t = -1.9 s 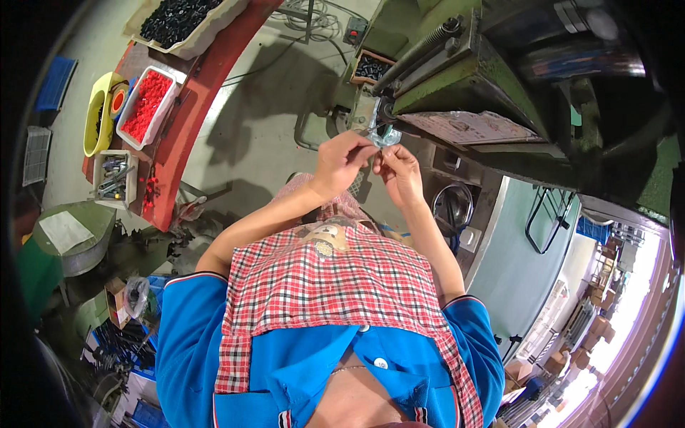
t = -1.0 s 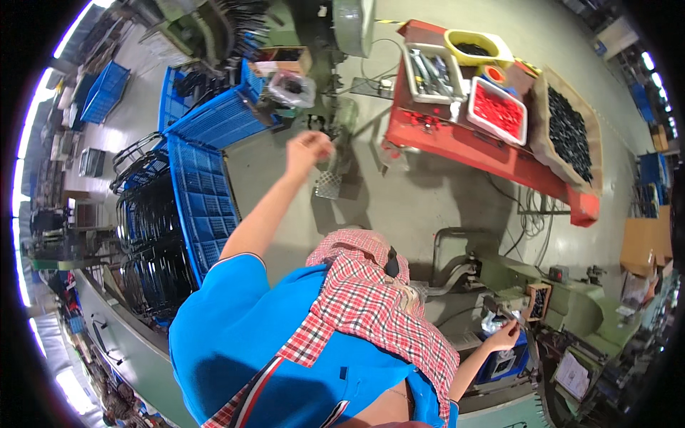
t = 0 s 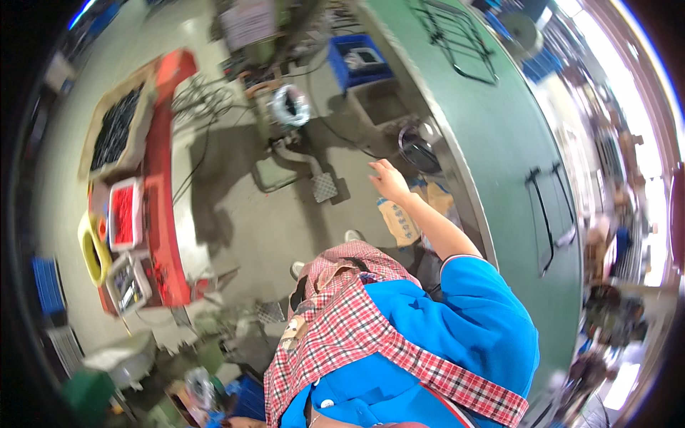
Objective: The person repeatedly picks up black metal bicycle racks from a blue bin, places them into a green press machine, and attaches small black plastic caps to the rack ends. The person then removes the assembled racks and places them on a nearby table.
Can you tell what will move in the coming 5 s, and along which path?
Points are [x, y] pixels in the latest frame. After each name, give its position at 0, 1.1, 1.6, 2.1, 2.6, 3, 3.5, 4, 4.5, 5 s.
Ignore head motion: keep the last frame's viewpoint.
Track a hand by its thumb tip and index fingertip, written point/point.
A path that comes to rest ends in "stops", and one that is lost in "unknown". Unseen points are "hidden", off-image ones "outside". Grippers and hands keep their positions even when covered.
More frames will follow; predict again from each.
black U-shaped handle frame with foam grip: [552, 219] [556, 170] [357, 389] [323, 413] outside [299, 427] outside outside outside [259, 426]
black metal rack frame with crossbars: hidden hidden hidden [428, 418] [416, 417] outside outside outside outside outside
left hand: [224, 407]/[220, 409] [360, 305]/[357, 307] [385, 380]/[383, 378] [375, 401]/[374, 397] [401, 423]/[410, 420] outside outside outside outside outside
right hand: [372, 179]/[371, 166] [548, 190]/[553, 196] [376, 355]/[380, 342] [318, 406]/[317, 393] outside/[308, 421] [297, 417]/[300, 411] [305, 420]/[301, 416] outside [261, 427]/[239, 427] [261, 413]/[242, 417]

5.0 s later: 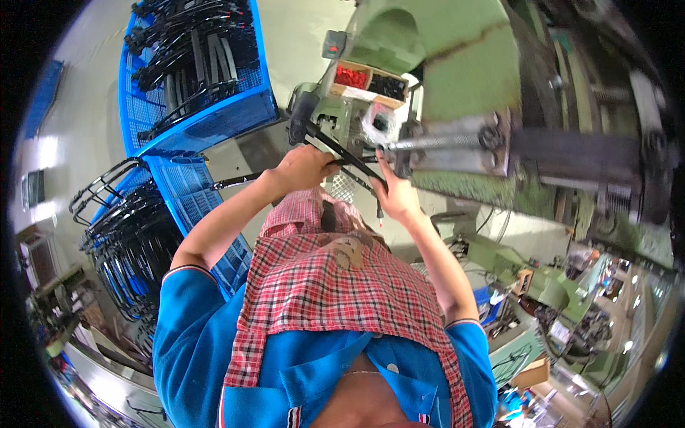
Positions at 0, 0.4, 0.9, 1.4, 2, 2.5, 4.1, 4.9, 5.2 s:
black U-shaped handle frame with foam grip: [351, 160] [354, 159] [361, 157] [362, 156] [368, 161] [363, 163] [377, 153] [381, 155] [379, 159]
black metal rack frame with crossbars: [300, 171] [316, 168] [332, 162] [313, 162] [297, 170] [317, 164] [324, 153] [331, 155] [314, 165]
small black plastic cap: hidden hidden [403, 86] [378, 116] [380, 146] hidden hidden hidden hidden
left hand: [335, 166]/[329, 163] [382, 91]/[383, 90] [391, 89]/[395, 88] [375, 122]/[370, 119] [381, 146]/[371, 145] [339, 153]/[336, 138] [311, 155]/[304, 152] [326, 169]/[303, 160] [347, 77]/[349, 78]
right hand: [374, 183]/[380, 154] [404, 169]/[395, 147] [379, 173]/[386, 146] [375, 172]/[381, 147] [373, 169]/[381, 148] [376, 174]/[386, 151] [400, 179]/[406, 189] [400, 185]/[407, 197] [399, 188]/[406, 196]

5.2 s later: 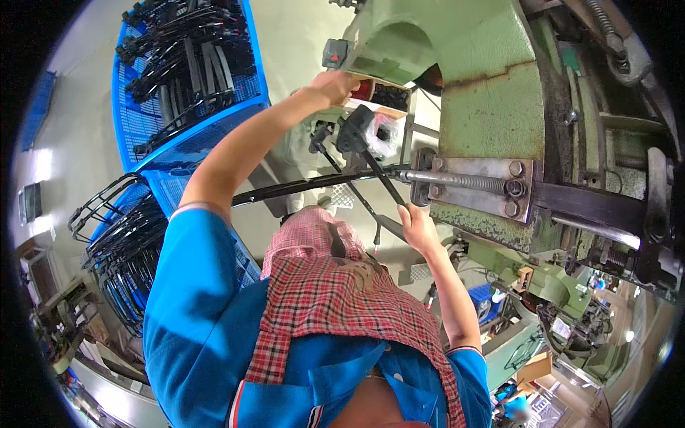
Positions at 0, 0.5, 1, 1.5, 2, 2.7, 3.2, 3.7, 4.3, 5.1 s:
black U-shaped handle frame with foam grip: [381, 178] [384, 181] [389, 186] [387, 183] [387, 183] [395, 195] [490, 301] [528, 298] [504, 287] [507, 280]
black metal rack frame with crossbars: [316, 184] [317, 178] [306, 177] [322, 175] [323, 178] [326, 184] [407, 264] [456, 317] [495, 319] [500, 314]
small red plastic cap: hidden [370, 85] [385, 173] [382, 169] [378, 167] [383, 175] [455, 247] hidden hidden hidden
left hand: [350, 89]/[351, 90] [372, 76]/[367, 76] [383, 170]/[374, 176] [329, 164]/[324, 156] [314, 186]/[306, 175] [308, 191]/[299, 183] [385, 253]/[380, 252] [432, 290]/[429, 280] [510, 287]/[513, 286] [518, 285]/[518, 284]
right hand: [400, 209]/[406, 214] [396, 205]/[402, 216] [398, 201]/[404, 212] [398, 202]/[403, 213] [398, 202]/[403, 211] [404, 212]/[409, 223] [476, 318]/[489, 316] [488, 336]/[490, 337] [502, 316]/[507, 318] [505, 311]/[507, 309]

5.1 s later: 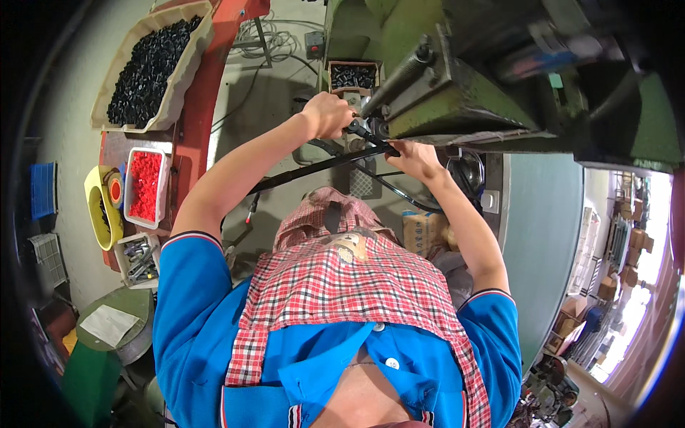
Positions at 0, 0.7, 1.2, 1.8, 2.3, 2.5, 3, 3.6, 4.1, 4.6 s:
black U-shaped handle frame with foam grip: [318, 167] [336, 183] [337, 181] [316, 174] [268, 182] [262, 180] [264, 164] [265, 145] [312, 143] [315, 144]
black metal rack frame with crossbars: [391, 177] [377, 157] [381, 161] [386, 168] [394, 175] [390, 174] [397, 185] [405, 183] [395, 172] [400, 173]
small black plastic cap: hidden hidden [376, 75] [381, 99] [358, 121] [357, 127] [358, 131] hidden hidden hidden
left hand: [337, 126]/[338, 121] [346, 89]/[352, 87] [365, 87]/[371, 80] [372, 114]/[375, 102] [369, 151]/[357, 130] [338, 159]/[353, 133] [335, 150]/[357, 135] [328, 140]/[363, 131] [305, 150]/[308, 141] [308, 153]/[307, 145]
right hand: [389, 159]/[390, 143] [393, 164]/[395, 151] [391, 167]/[393, 157] [393, 156]/[393, 139] [376, 154]/[381, 139] [376, 152]/[378, 134] [377, 149]/[372, 133] [374, 143]/[372, 125] [408, 162]/[414, 150] [415, 183]/[423, 178]

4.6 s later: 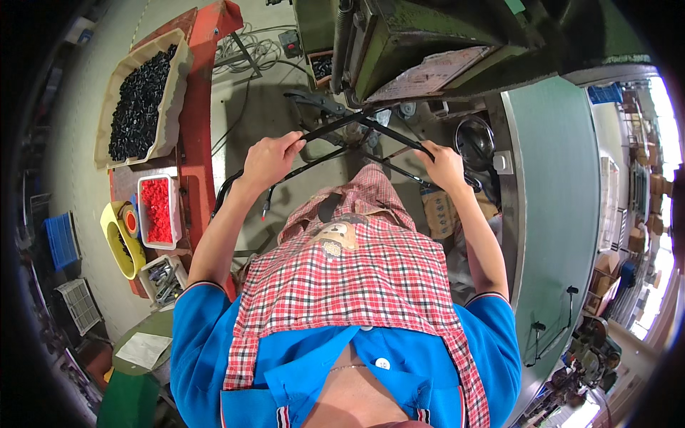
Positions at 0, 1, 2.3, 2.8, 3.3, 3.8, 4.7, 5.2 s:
black U-shaped handle frame with foam grip: [310, 136] [375, 186] [566, 148] stops
black metal rack frame with crossbars: [398, 144] [460, 209] [551, 123] stops
left hand: [301, 143]/[299, 137] [368, 196]/[353, 189] [294, 242]/[295, 239] [297, 252]/[295, 249] [298, 229]/[298, 227] [311, 220]/[311, 218] [323, 229]/[319, 225] [268, 303]/[266, 302]
right hand: [417, 153]/[424, 147] [477, 231]/[490, 232] [365, 109]/[367, 104] [386, 111]/[385, 107] [378, 112]/[378, 113] [370, 94]/[371, 99] [363, 121]/[372, 131] [265, 283]/[272, 296]

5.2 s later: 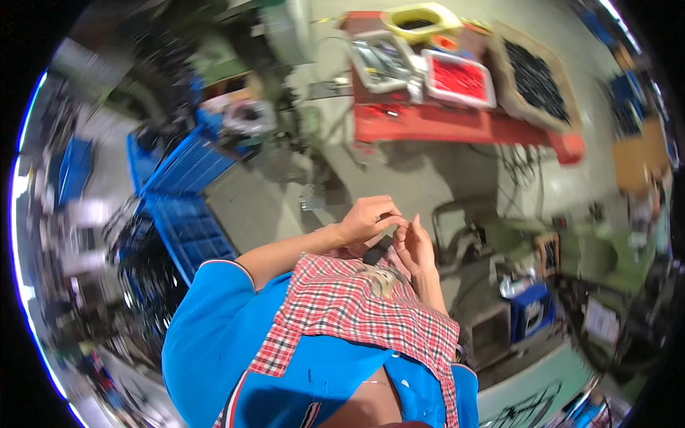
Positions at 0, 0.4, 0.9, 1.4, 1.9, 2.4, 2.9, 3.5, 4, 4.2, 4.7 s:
black U-shaped handle frame with foam grip: hidden hidden outside outside outside [265, 385] [179, 294] [170, 258] [160, 217] [172, 206] [179, 175]
black metal rack frame with crossbars: hidden hidden hidden hidden hidden [166, 333] [167, 319] [149, 335] [101, 272] [121, 215] [153, 176]
left hand: [399, 220]/[398, 217] [212, 125]/[215, 124] [214, 118]/[212, 118] [311, 208]/[309, 210] [311, 297]/[311, 293] [223, 309]/[224, 306] [162, 293]/[171, 297] [135, 334]/[136, 331] [103, 279]/[114, 279] [125, 234]/[132, 245] [145, 198]/[151, 213]
right hand: [418, 216]/[399, 221] [384, 200]/[365, 204] [388, 241]/[377, 237] [407, 413]/[408, 411] outside [333, 408]/[352, 409] [204, 291]/[218, 291] [199, 260]/[207, 260] [191, 221]/[200, 215] [206, 217]/[215, 207] [205, 192]/[214, 183]

